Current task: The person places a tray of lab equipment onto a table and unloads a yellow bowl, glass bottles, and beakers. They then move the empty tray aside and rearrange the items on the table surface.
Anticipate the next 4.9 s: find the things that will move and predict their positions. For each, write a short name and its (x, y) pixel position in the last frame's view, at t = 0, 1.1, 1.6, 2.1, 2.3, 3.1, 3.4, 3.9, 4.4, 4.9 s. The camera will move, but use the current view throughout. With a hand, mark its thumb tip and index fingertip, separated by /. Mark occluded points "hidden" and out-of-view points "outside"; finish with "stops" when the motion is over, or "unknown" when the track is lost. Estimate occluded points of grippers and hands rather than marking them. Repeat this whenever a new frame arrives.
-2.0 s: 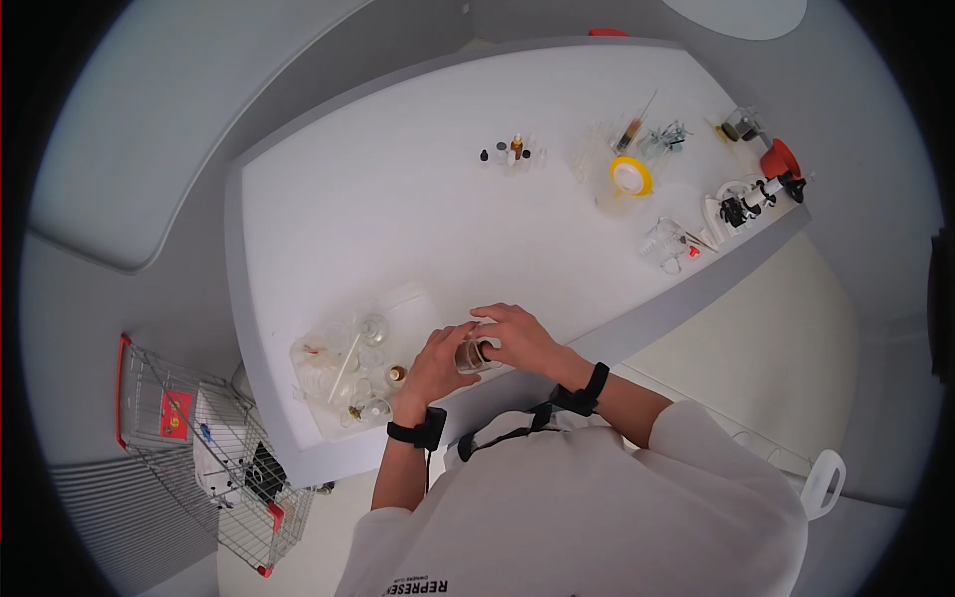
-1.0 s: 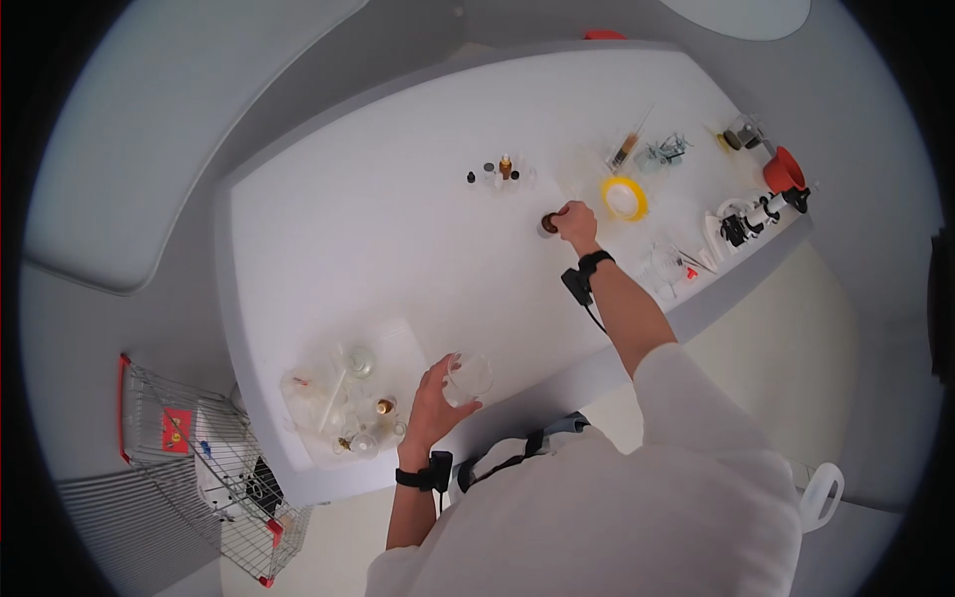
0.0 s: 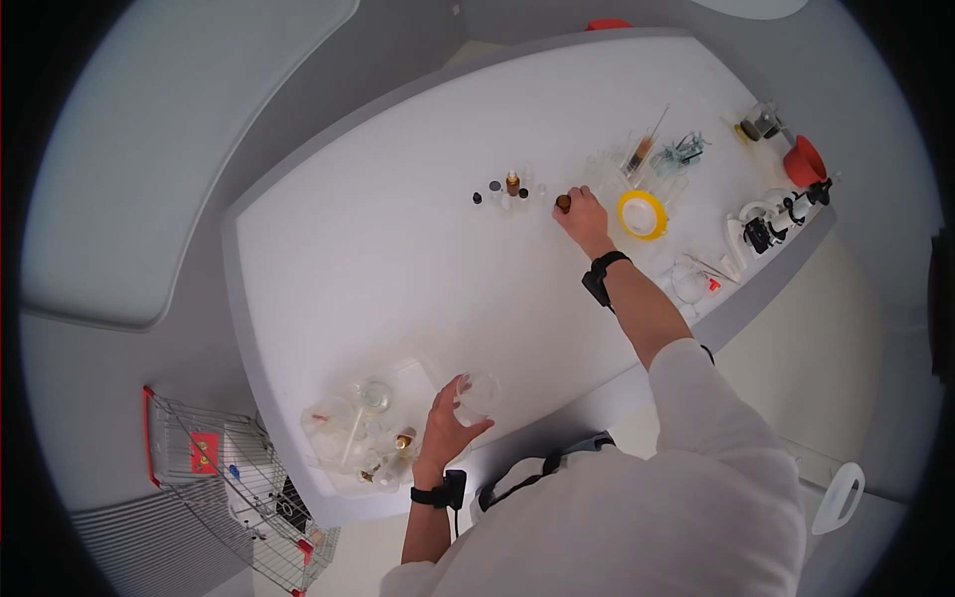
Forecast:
wide brown glass bottle: (563, 204) (534, 231) stops
large clear glass beaker: (477, 397) (479, 399) (481, 394) (482, 393) (484, 392) (483, 392) (469, 353) (476, 305) (437, 221) (442, 219)
left hand: (490, 423)/(465, 375) (493, 424)/(466, 376) (496, 418)/(472, 369) (497, 418)/(472, 369) (499, 416)/(475, 367) (502, 415)/(474, 368) (485, 373)/(448, 343) (471, 382)/(447, 351) (447, 396)/(438, 376) (412, 386)/(405, 368)
right hand: (559, 209)/(570, 203) (566, 230)/(558, 205) (565, 224)/(560, 208) (552, 236)/(569, 217) (552, 238)/(573, 217) (529, 237)/(525, 222) (463, 358)/(441, 316) (469, 324)/(464, 285) (427, 241)/(426, 207) (486, 332)/(477, 316)

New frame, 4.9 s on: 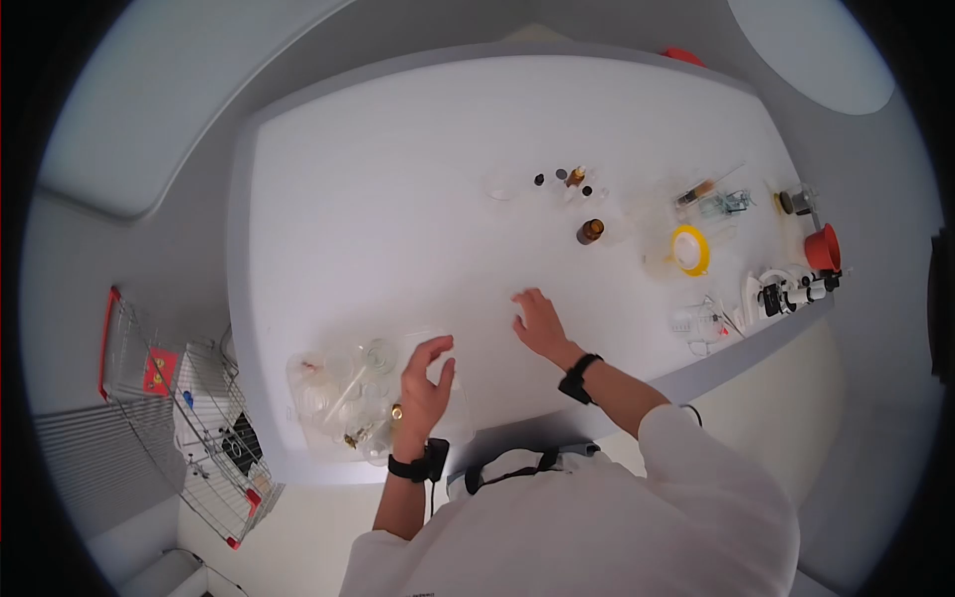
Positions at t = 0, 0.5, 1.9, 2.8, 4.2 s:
amber dropper bottle with gold collar: (397, 413) (397, 413) (402, 407) (542, 355) hidden
left hand: (450, 361)/(447, 339) (375, 420)/(359, 398) (406, 416)/(401, 399) (544, 373)/(548, 341) (549, 350)/(549, 320)
right hand: (520, 317)/(515, 299) (540, 371)/(537, 367) (546, 396)/(543, 393) (541, 370)/(544, 357) (547, 196)/(545, 190)

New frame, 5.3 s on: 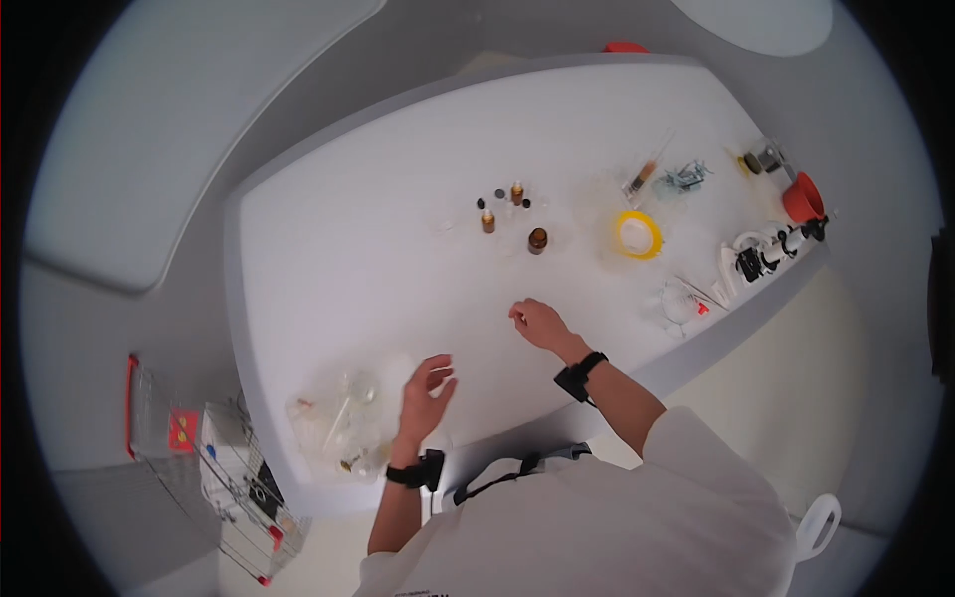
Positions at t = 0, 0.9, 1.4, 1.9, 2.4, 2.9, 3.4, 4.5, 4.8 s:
small clear glass bottle: hidden hidden (461, 434) (547, 354) (477, 271) (464, 248) stops
dropper bottle with blue label: (369, 461) (369, 461) (369, 461) hidden hidden hidden (372, 462) (518, 377) (564, 381)
translucent plastic beaker: (366, 465) (366, 465) (366, 465) hidden hidden hidden (371, 465) (518, 378) (566, 381)
left hand: (454, 382)/(447, 359) (401, 457)/(397, 448) (468, 432)/(457, 423) (392, 426)/(388, 410) (379, 461)/(375, 450) (368, 447)/(361, 433) (376, 477)/(360, 456) (468, 354)/(459, 330) (477, 261)/(476, 238)
right hand: (517, 318)/(514, 316) (513, 413)/(511, 409) (473, 448)/(464, 413) (528, 366)/(544, 345) (466, 287)/(475, 262) (499, 322)/(494, 303) (523, 379)/(517, 374) (505, 398)/(514, 364) (547, 393)/(560, 365)

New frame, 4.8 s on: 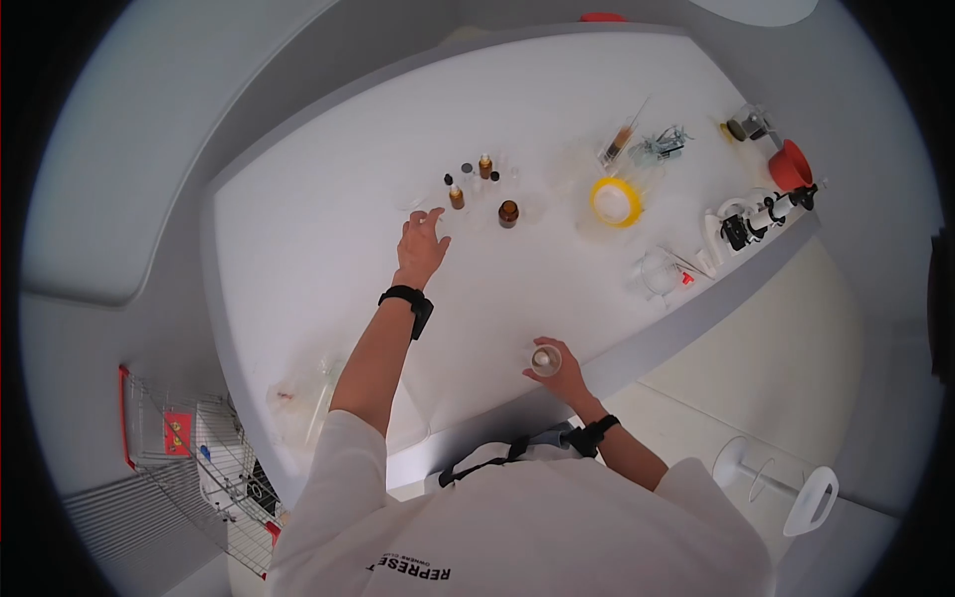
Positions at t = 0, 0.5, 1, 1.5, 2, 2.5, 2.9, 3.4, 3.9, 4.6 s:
dropper bottle with blue label: (543, 360) (530, 341) (520, 334) (502, 355) (401, 269) (400, 250) stops
translucent plastic beaker: (545, 360) (532, 340) (520, 333) (503, 356) (504, 361) (515, 371) (516, 371) (470, 352) (338, 270) (351, 269)
left hand: (444, 240)/(442, 216) (431, 240)/(439, 229) (509, 338)/(510, 312) (493, 357)/(501, 342) (387, 261)/(383, 251) (390, 243)/(389, 237) (392, 253)/(378, 225) (471, 370)/(465, 336) (350, 285)/(332, 264) (360, 286)/(330, 256)
right hand: (525, 373)/(536, 343) (517, 353)/(524, 324) (505, 348)/(514, 320) (488, 368)/(493, 337) (496, 375)/(500, 347) (506, 383)/(511, 355) (506, 382)/(512, 354) (464, 369)/(474, 337) (528, 375)/(531, 355) (531, 380)/(533, 358)

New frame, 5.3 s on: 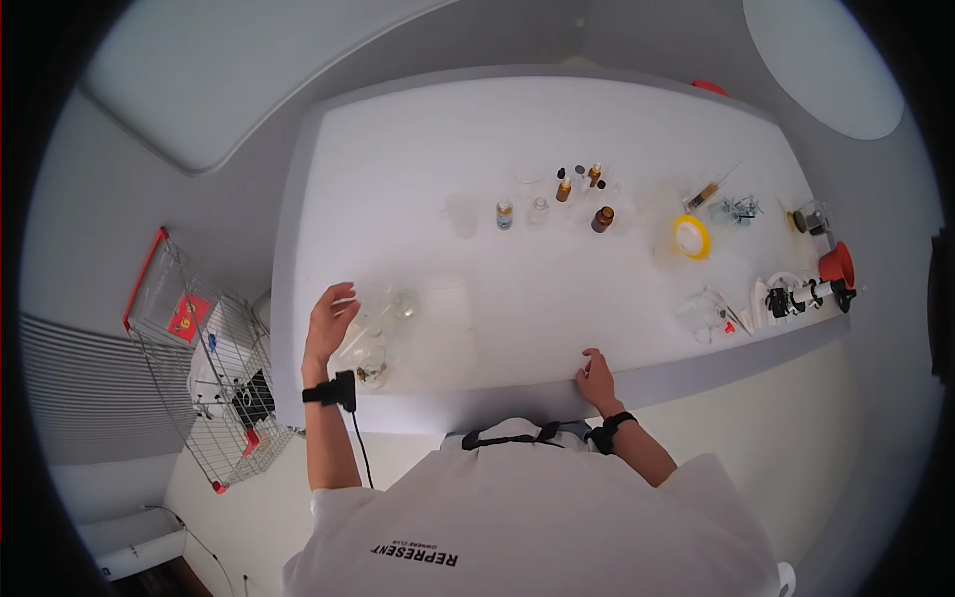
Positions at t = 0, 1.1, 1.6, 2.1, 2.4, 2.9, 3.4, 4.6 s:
translucent plastic beaker: (461, 213) (461, 213) (474, 171) (499, 165) stops
left hand: (357, 305)/(352, 286) (405, 270)/(391, 237) (477, 184)/(477, 155) (499, 175)/(503, 141) (496, 177)/(498, 140) (491, 175)/(494, 147) (454, 174)/(450, 142) (368, 376)/(367, 371)
right hand: (581, 371)/(586, 352) (580, 366)/(586, 350) (611, 417)/(616, 406) (606, 423)/(612, 419) (608, 422)/(614, 421) (595, 442)/(600, 435) (599, 423)/(604, 418) (587, 424)/(587, 426)

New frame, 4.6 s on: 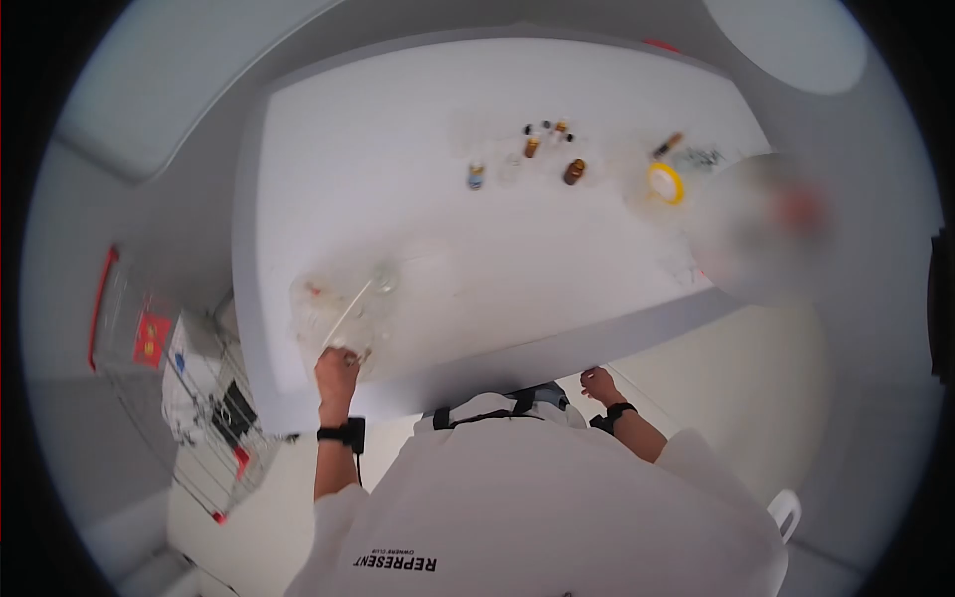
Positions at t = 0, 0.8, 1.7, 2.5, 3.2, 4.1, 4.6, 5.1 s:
glass alcohol lamp: (355, 360) (616, 284) (610, 207) stops
narrow translucent plastic measuring cup: hidden hidden hidden (360, 340) (526, 291) (451, 170) (434, 177) (440, 180)
left hand: (355, 362)/(352, 357) (611, 282)/(619, 274) (399, 339)/(385, 321) (371, 341)/(357, 329) (541, 300)/(542, 263) (454, 175)/(450, 158) (434, 185)/(432, 164) (369, 281)/(360, 265)
right hand: (582, 377)/(582, 380) (608, 347)/(617, 331) (595, 217)/(624, 198) (595, 294)/(596, 282) (522, 308)/(518, 274) (565, 313)/(568, 289) (579, 330)/(583, 314) (562, 326)/(562, 312)

